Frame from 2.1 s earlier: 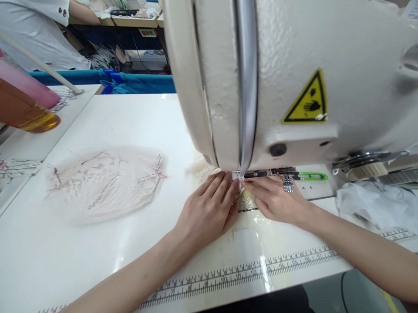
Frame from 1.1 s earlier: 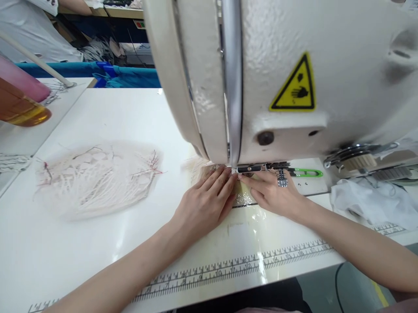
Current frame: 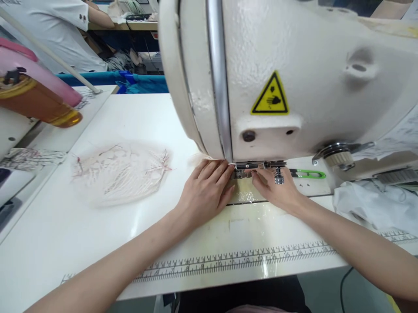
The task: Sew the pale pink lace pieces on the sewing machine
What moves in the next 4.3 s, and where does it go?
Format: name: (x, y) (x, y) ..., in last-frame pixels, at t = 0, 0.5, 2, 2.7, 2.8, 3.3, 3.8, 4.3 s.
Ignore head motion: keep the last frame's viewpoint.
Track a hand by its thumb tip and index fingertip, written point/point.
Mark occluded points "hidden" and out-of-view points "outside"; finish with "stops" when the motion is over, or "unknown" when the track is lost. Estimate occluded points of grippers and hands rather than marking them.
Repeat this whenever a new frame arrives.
pale pink lace piece: (121, 173) (121, 173) (232, 208) (228, 199) (228, 199) (227, 198) (217, 195) (227, 183)
right hand: (258, 173)/(246, 171) (257, 178)/(250, 181) (261, 179)/(249, 189) (260, 180)/(246, 179) (261, 181)/(245, 179) (253, 178)/(243, 181) (256, 179)/(245, 180) (249, 183)/(248, 187)

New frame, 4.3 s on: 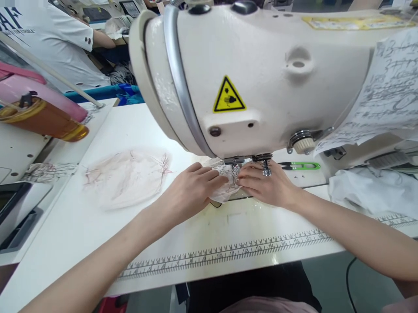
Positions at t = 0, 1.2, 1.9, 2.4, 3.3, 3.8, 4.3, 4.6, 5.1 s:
pale pink lace piece: (224, 181) (222, 185) (228, 182) (228, 182) (221, 180) (222, 177) (222, 176) (222, 175) (219, 172)
left hand: (209, 183)/(225, 184) (210, 188)/(235, 175) (220, 188)/(234, 172) (224, 188)/(235, 173) (214, 190)/(230, 173) (222, 190)/(229, 172) (223, 189)/(229, 172) (226, 189)/(229, 172) (227, 186)/(230, 170)
right hand: (243, 179)/(242, 183) (241, 182)/(235, 191) (245, 175)/(241, 183) unknown

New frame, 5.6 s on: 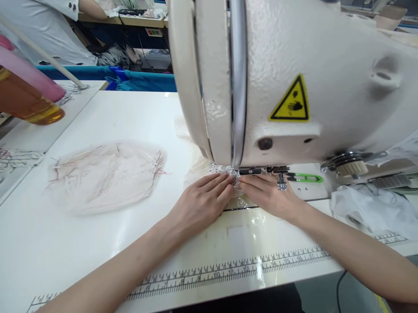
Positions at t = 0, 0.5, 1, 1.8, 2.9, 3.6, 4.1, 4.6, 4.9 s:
pale pink lace piece: (216, 174) (224, 181) (222, 183) (225, 187) (224, 186) (226, 184) (215, 176) (211, 173) (210, 172)
left hand: (229, 193)/(233, 189) (225, 196)/(228, 190) (228, 202)/(224, 208) (226, 208)/(237, 182) (229, 203)/(235, 177) (230, 200)/(238, 177) (233, 200)/(237, 192) (227, 193)/(231, 187) (226, 191)/(230, 186)
right hand: (252, 184)/(243, 188) (244, 195)/(241, 201) (238, 212)/(239, 213) (237, 208)/(235, 213) (244, 197)/(238, 203) (255, 185)/(246, 190) (251, 189)/(242, 194) (245, 189)/(235, 194) (246, 188)/(237, 192)

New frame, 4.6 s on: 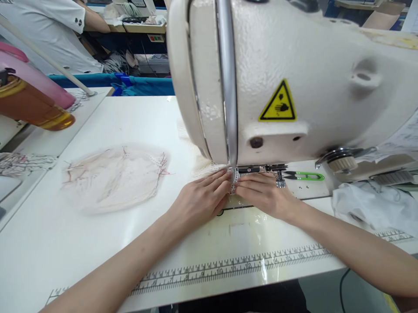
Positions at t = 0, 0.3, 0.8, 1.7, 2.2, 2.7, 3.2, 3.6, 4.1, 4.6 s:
pale pink lace piece: (212, 173) (211, 172) (209, 169) (209, 166) (208, 166) (207, 164) (206, 163) (207, 162) (215, 159) (213, 160)
pale pink lace piece: (116, 177) (116, 177) (116, 177) (116, 177) (116, 177) (116, 177) (116, 177) (116, 177) (116, 177) (126, 174)
left hand: (228, 192)/(232, 187) (227, 190)/(231, 185) (229, 192)/(236, 177) (230, 190)/(239, 175) (229, 191)/(237, 175) (229, 189)/(235, 175) (230, 188)/(234, 173) (230, 187)/(233, 171) (208, 182)/(209, 178) (134, 187)/(143, 191)
right hand: (246, 188)/(236, 193) (247, 186)/(238, 191) (253, 183)/(239, 183) (248, 174)/(238, 169) (243, 188)/(240, 180) (243, 188)/(238, 180) (241, 188)/(237, 174) (246, 185)/(242, 173) (250, 183)/(249, 174) (252, 181)/(247, 177)

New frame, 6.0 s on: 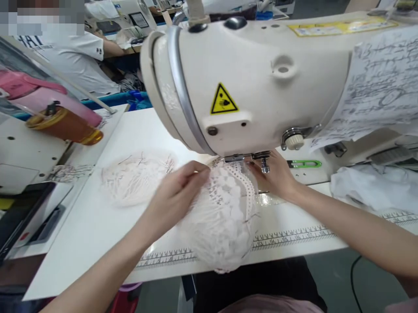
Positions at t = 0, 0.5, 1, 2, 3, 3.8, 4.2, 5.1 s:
pale pink lace piece: (221, 213) (234, 202) (230, 200) (231, 197) (222, 180) stops
left hand: (202, 172)/(205, 181) (239, 194)/(244, 174) (235, 191)/(238, 170) (233, 188)/(238, 169) (214, 206)/(222, 189) (233, 194)/(234, 197) (226, 194)/(232, 194) (231, 196)/(240, 186)
right hand: (251, 164)/(245, 163) (248, 166)/(243, 172) (251, 169)/(237, 165) (254, 168)/(244, 172) (249, 182)/(243, 185) (239, 194)/(239, 189) (241, 191)/(241, 195) (248, 178)/(244, 183)

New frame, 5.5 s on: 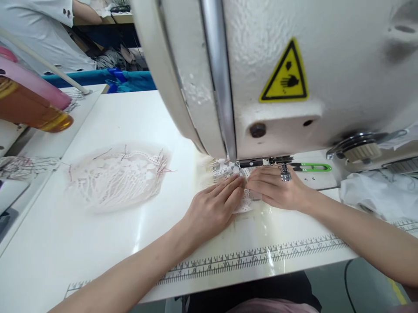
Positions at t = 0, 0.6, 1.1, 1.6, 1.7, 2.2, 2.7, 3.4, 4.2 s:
pale pink lace piece: (232, 183) (227, 181) (227, 179) (227, 178) (227, 178) (224, 176) (219, 172) (216, 169) (216, 169)
left hand: (237, 199)/(245, 190) (225, 194)/(232, 187) (226, 191)/(233, 179) (233, 192)/(241, 175) (234, 192)/(242, 175) (237, 190)/(242, 174) (235, 190)/(240, 187) (227, 186)/(234, 180) (233, 189)/(238, 174)
right hand: (253, 184)/(251, 190) (244, 190)/(237, 194) (246, 185)/(238, 189) (255, 177)/(247, 180) (256, 176)/(248, 179) (255, 172)/(249, 175) (253, 177)/(240, 180) (242, 190)/(232, 192) (251, 182)/(243, 189)

